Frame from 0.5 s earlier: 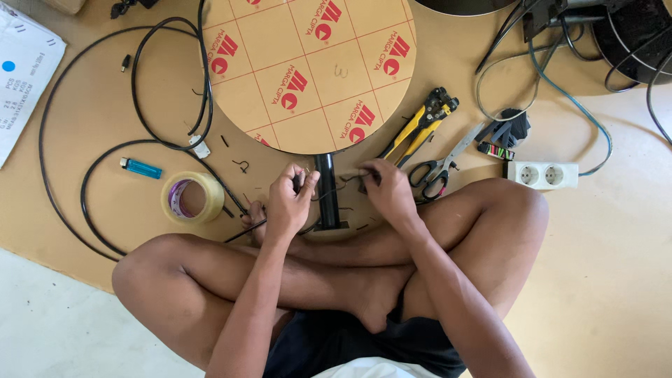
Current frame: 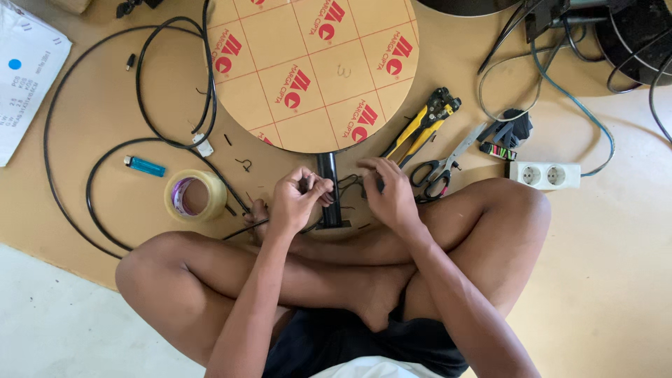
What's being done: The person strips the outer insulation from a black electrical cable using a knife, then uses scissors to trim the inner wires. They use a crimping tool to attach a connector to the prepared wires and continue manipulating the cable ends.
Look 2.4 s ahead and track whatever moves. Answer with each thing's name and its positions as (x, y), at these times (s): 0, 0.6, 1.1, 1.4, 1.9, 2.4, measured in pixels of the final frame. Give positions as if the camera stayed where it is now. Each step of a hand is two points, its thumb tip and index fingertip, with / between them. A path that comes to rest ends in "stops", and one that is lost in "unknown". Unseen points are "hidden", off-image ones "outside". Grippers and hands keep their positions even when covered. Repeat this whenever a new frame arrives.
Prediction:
thin black adapter wire: (344, 184) (333, 191) (336, 182) (338, 181) (314, 170) (328, 177)
left hand: (330, 179)/(312, 188) (336, 182)/(317, 189) (335, 186)/(327, 186) (333, 183)/(327, 179) (291, 162)/(280, 164) (304, 168)/(295, 174)
right hand: (365, 174)/(356, 164) (326, 203)/(324, 182) (341, 196)/(336, 174) (340, 194)/(336, 176) (359, 184)/(354, 175) (409, 184)/(408, 168)

